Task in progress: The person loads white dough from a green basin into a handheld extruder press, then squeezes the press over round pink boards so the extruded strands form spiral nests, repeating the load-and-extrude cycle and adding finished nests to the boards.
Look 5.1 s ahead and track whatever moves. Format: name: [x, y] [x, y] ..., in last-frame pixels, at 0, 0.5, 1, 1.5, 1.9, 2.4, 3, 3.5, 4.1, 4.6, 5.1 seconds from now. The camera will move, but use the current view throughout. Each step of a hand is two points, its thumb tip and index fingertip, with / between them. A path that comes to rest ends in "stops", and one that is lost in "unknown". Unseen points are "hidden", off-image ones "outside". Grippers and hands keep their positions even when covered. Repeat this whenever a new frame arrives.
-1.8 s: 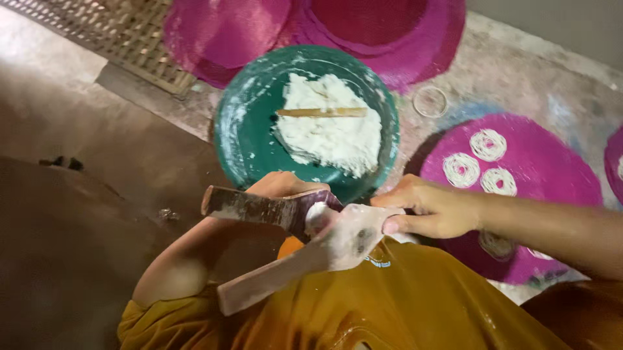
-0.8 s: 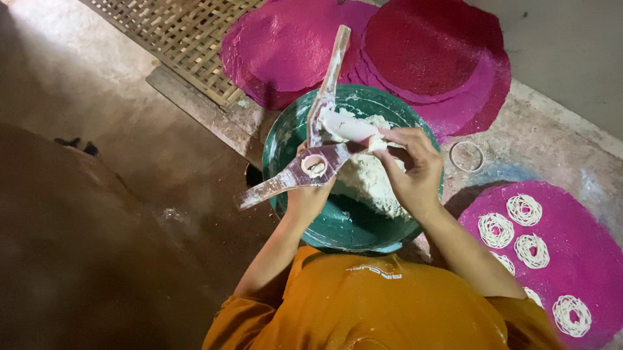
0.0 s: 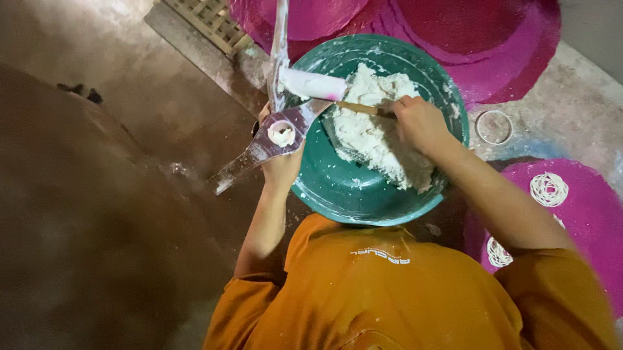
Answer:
wooden dough extruder press: [284, 122] [289, 121] [286, 121] [310, 121] [355, 137] [341, 132] [322, 103] [326, 93] [340, 133] [348, 126] [331, 112]
wooden spatula stick: [365, 109] [381, 123] [400, 139] [422, 158] [400, 133] [386, 145] [362, 112] [380, 143] [370, 148] [373, 137] [359, 105]
left hand: [304, 127]/[284, 107] [307, 125]/[289, 107] [307, 127]/[283, 105] [329, 127]/[311, 101] [370, 153]/[364, 114] [359, 146]/[359, 118] [344, 113]/[332, 84] [341, 100]/[325, 62] [353, 151]/[352, 114] [368, 150]/[364, 106] [346, 115]/[330, 77]
right hand: [396, 119]/[394, 110] [353, 127]/[356, 124] [363, 175]/[364, 175] [432, 164]/[413, 162] [415, 151]/[423, 151] [434, 154]/[405, 139] [381, 144]/[363, 111] [387, 152]/[379, 129] [410, 160]/[401, 149] [413, 144]/[408, 138] [386, 142]/[376, 115]

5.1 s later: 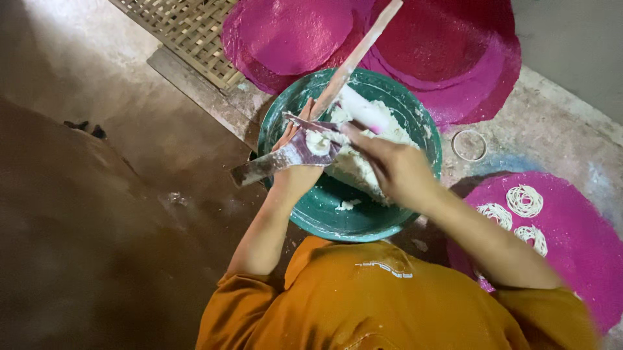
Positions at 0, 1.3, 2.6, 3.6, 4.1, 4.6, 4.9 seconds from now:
wooden dough extruder press: [313, 136] [467, 232] outside outside outside [559, 291] [576, 294]
wooden spatula stick: [336, 128] [389, 138] stops
round pink mat with dough nests: [535, 243] [535, 243] [498, 239] [526, 213] [529, 229] [568, 248] [568, 248]
black woven round tray: hidden hidden hidden [455, 227] [442, 213] [461, 202] [478, 192]
left hand: [328, 139]/[311, 105] [460, 258]/[449, 230] [425, 224]/[432, 215] [461, 214]/[451, 200] [454, 204]/[454, 180] [531, 188]/[564, 182] [546, 208]/[573, 202]
right hand: [363, 160]/[351, 137] [551, 271]/outside outside outside outside outside/[544, 338] [619, 346]/[547, 348]

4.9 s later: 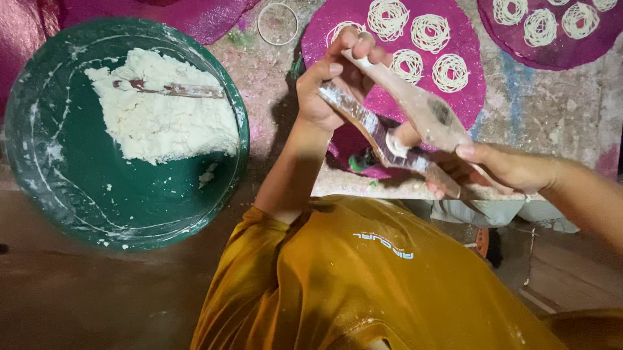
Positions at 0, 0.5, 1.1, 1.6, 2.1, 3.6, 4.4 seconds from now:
wooden dough extruder press: [409, 126] [386, 116] [397, 102] [389, 94] [408, 108] [413, 62] [433, 126]
left hand: [330, 67]/[351, 41] [290, 51]/[308, 60] [305, 39]/[320, 45] [327, 77]/[343, 79] [304, 53]/[345, 31] [361, 29]/[380, 46] [346, 37]/[372, 64]
right hand: [461, 147]/[428, 177] [425, 137]/[420, 170] [430, 124]/[442, 155] [422, 121]/[422, 134] [454, 129]/[431, 156] [448, 83]/[451, 111] [466, 143]/[461, 181]

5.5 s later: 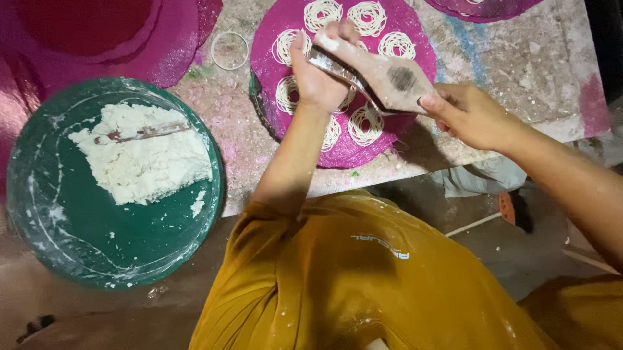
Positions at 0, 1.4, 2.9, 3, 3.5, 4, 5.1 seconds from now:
wooden dough extruder press: [389, 83] [422, 64] [498, 67] [494, 107] [438, 152] stops
round pink mat with dough nests: [343, 78] [343, 78] [343, 78] [343, 78] [343, 78] [342, 77] [485, 17]
left hand: [303, 36]/[332, 45] [331, 12]/[350, 32] [307, 86]/[306, 56] [272, 96]/[268, 73] [260, 102]/[251, 89] [262, 104]/[255, 98] outside
right hand: [424, 98]/[426, 109] [452, 77]/[457, 96] [490, 113]/[495, 119] [481, 144]/[500, 147] [468, 169]/[477, 145] [426, 36]/[425, 29] outside

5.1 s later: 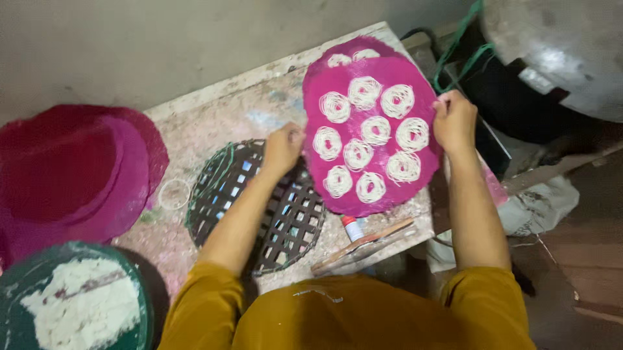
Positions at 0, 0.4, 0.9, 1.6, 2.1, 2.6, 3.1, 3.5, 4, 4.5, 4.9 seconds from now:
wooden dough extruder press: [360, 245] [360, 245] [374, 247] [215, 188] [278, 183] [292, 161] [345, 180] [174, 297] outside outside outside
round pink mat with dough nests: [372, 134] [398, 145] [402, 143] stops
round dark red mat: [54, 170] [54, 170] [54, 170] [54, 170] [68, 161] [167, 140] [261, 189] [253, 192] stops
left hand: [305, 133]/[301, 130] [326, 135]/[324, 121] [190, 232]/[184, 212] [110, 191]/[108, 181] [104, 170]/[107, 169] [203, 167]/[208, 159] [297, 234]/[301, 222] [220, 311]/[218, 267] outside outside outside
right hand: [435, 100]/[440, 101] [442, 156]/[447, 148] [417, 251]/[404, 234] [255, 222]/[257, 216] [303, 221]/[304, 212] [312, 205]/[317, 195] [354, 218]/[357, 212] [271, 279]/[272, 257] outside/[183, 345] [121, 269]/[98, 289] outside

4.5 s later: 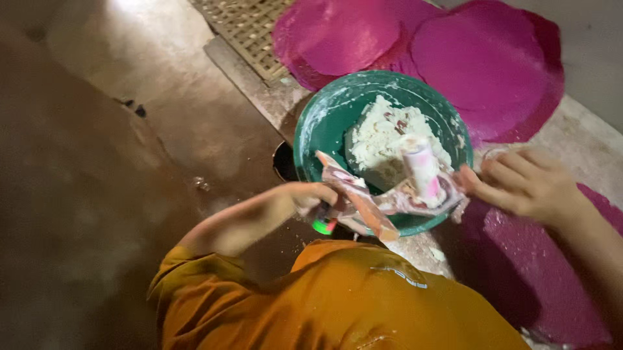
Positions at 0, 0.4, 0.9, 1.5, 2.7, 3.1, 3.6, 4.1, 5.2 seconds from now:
wooden dough extruder press: [380, 194] [362, 149] [315, 147] [303, 117] [307, 120] [325, 101] [346, 158] [355, 160] [351, 163]
wooden spatula stick: [401, 128] [401, 128] [401, 128] [401, 128] [401, 128] [423, 189] [495, 139] stops
green plastic basin: [383, 153] [383, 153] [383, 153] [390, 150] [413, 144] stops
white dough lump: [394, 144] [394, 144] [394, 144] [400, 159] [409, 166] [416, 169] [416, 169] [410, 184] [410, 179]
left hand: [339, 203]/[353, 206] [361, 176]/[361, 166] [328, 161]/[319, 142] [319, 131]/[308, 113] [324, 138]/[322, 131] [337, 120]/[334, 110] [361, 168]/[358, 154] [371, 166]/[366, 153] [369, 169]/[364, 156]
right hand: [474, 179]/[459, 172] [413, 181]/[425, 147] [431, 160]/[435, 150] [472, 164]/[474, 166] [390, 187]/[381, 175] [411, 207]/[401, 195] [499, 139]/[506, 127] [380, 164]/[378, 169] [398, 206]/[384, 174]

